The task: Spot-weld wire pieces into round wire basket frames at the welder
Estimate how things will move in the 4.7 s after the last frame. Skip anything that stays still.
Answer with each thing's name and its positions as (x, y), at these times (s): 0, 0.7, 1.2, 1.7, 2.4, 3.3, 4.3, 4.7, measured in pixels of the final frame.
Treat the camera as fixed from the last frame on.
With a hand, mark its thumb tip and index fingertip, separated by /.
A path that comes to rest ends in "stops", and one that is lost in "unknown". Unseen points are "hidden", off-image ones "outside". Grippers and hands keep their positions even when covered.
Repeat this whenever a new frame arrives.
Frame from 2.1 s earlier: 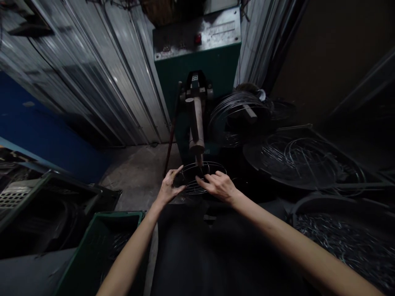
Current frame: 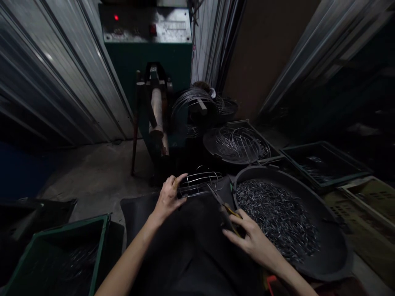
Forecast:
round wire basket frame: (199, 184) (177, 178) (185, 201) (182, 191) (167, 178) (166, 165) (164, 162) (170, 173)
yellow-handled pliers: (226, 210) (272, 207) (289, 234) stops
short wire piece: hidden hidden hidden (229, 196) (166, 171) (164, 160) hidden hidden
left hand: (183, 194)/(186, 173) (168, 190)/(163, 170) (174, 204)/(173, 188) (169, 197)/(172, 180) (158, 187)/(159, 169) (159, 176)/(158, 158) (155, 173)/(144, 158) unknown
right hand: (223, 231)/(222, 222) (266, 222)/(268, 219) (260, 208)/(260, 205) (229, 198)/(227, 195) (174, 177)/(166, 178) (172, 167)/(166, 166) (217, 172)/(213, 167) (255, 205)/(258, 203)

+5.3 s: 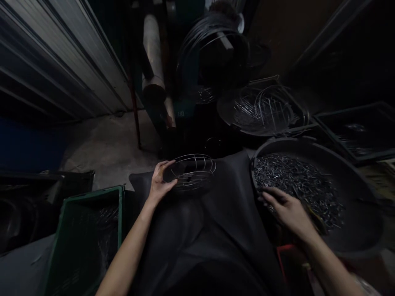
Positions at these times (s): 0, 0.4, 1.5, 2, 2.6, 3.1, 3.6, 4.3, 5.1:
round wire basket frame: (191, 172) (189, 164) (176, 161) (174, 153) (174, 146) (172, 141) (175, 140) (180, 155) (182, 157)
short wire piece: hidden (208, 168) (174, 148) (171, 143) (170, 137) (169, 134) hidden hidden hidden
left hand: (176, 177)/(173, 162) (176, 171)/(179, 155) (163, 166)/(159, 148) (165, 158)/(160, 141) (164, 154)/(158, 138) (161, 150)/(156, 134) (162, 152)/(145, 134) (163, 161)/(153, 145) (172, 163)/(174, 145)

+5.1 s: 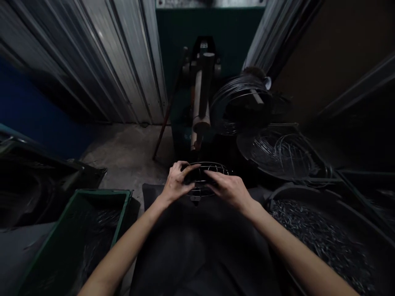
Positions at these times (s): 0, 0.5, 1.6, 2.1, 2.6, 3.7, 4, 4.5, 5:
round wire basket frame: (203, 179) (198, 177) (195, 162) (196, 159) (200, 190) (201, 181) (201, 177) (198, 168) (197, 163)
short wire piece: (206, 171) (191, 170) (194, 154) hidden hidden hidden hidden hidden hidden
short wire piece: hidden hidden hidden hidden hidden (200, 171) (198, 167) (195, 158) (195, 154)
left hand: (191, 182)/(198, 166) (185, 180)/(189, 162) (185, 165)/(187, 150) (184, 168)/(171, 148) (189, 189)/(189, 177) (189, 182)/(190, 167) (188, 179)/(188, 164) (185, 170)/(185, 155) (185, 165)/(186, 151)
right hand: (208, 181)/(203, 172) (202, 177)/(194, 174) (201, 164)/(192, 162) (282, 207)/(284, 208) (304, 238)/(304, 242) (209, 183)/(197, 179) (208, 179)/(197, 177) (204, 170)/(194, 167) (203, 166)/(194, 163)

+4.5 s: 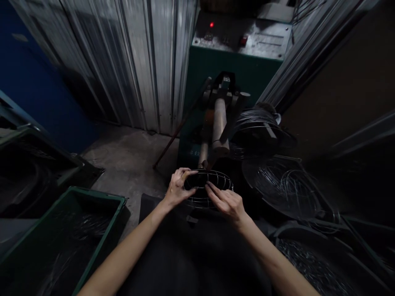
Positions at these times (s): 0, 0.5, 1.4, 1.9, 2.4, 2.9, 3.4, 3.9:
round wire basket frame: (208, 188) (207, 183) (205, 179) (204, 185) (207, 201) (206, 203) (208, 189) (206, 183)
short wire piece: hidden hidden hidden hidden (287, 260) (210, 191) (210, 179) (207, 174)
left hand: (193, 187)/(196, 172) (193, 182)/(198, 168) (187, 183)/(184, 162) (187, 186)/(188, 170) (193, 198)/(200, 184) (193, 199)/(202, 183) (195, 189)/(199, 173) (194, 181)/(198, 168)
right hand: (215, 192)/(205, 187) (214, 187)/(205, 183) (261, 229)/(257, 215) outside (288, 267)/(285, 257) (216, 202)/(208, 197) (215, 192)/(208, 187) (212, 184)/(205, 180)

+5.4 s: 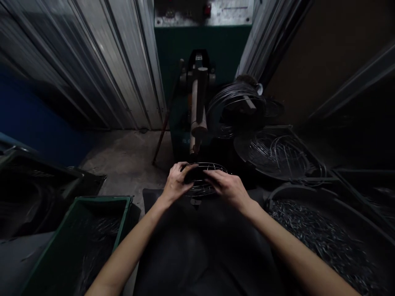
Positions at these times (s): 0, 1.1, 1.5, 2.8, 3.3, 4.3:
round wire basket frame: (204, 178) (201, 170) (198, 166) (201, 171) (199, 170) (197, 177)
short wire piece: (206, 170) (198, 160) (196, 157) hidden hidden hidden
left hand: (192, 179)/(197, 165) (189, 173)/(189, 158) (186, 169)/(188, 154) (186, 171)/(186, 158) (184, 172)/(185, 158) (187, 177)/(191, 162)
right hand: (210, 179)/(204, 173) (207, 171)/(195, 168) (202, 166)/(192, 164) (291, 240)/(288, 235) (319, 258)/(309, 256) (201, 176)/(195, 175)

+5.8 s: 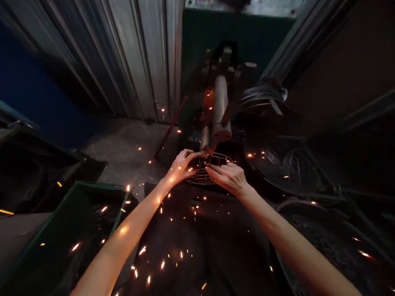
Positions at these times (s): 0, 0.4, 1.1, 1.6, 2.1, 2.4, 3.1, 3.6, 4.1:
round wire basket frame: (209, 169) (209, 171) (206, 170) (209, 185) (215, 189) (211, 188) (214, 186) (212, 177) (209, 169)
short wire piece: hidden hidden hidden hidden (286, 232) (252, 227) (211, 175) (210, 166) (208, 160)
left hand: (197, 170)/(202, 156) (196, 171)/(202, 155) (190, 171)/(190, 149) (191, 185)/(185, 163) (201, 188)/(202, 174) (199, 187)/(200, 173) (200, 187)/(205, 170) (198, 178)/(203, 162) (196, 170)/(201, 155)
right hand: (211, 172)/(205, 172) (213, 170)/(208, 170) (228, 179)/(218, 173) (294, 274)/(291, 275) (289, 237)/(288, 235) (259, 232)/(254, 227) (219, 186)/(209, 181) (216, 179)/(205, 174) (214, 171)/(205, 168)

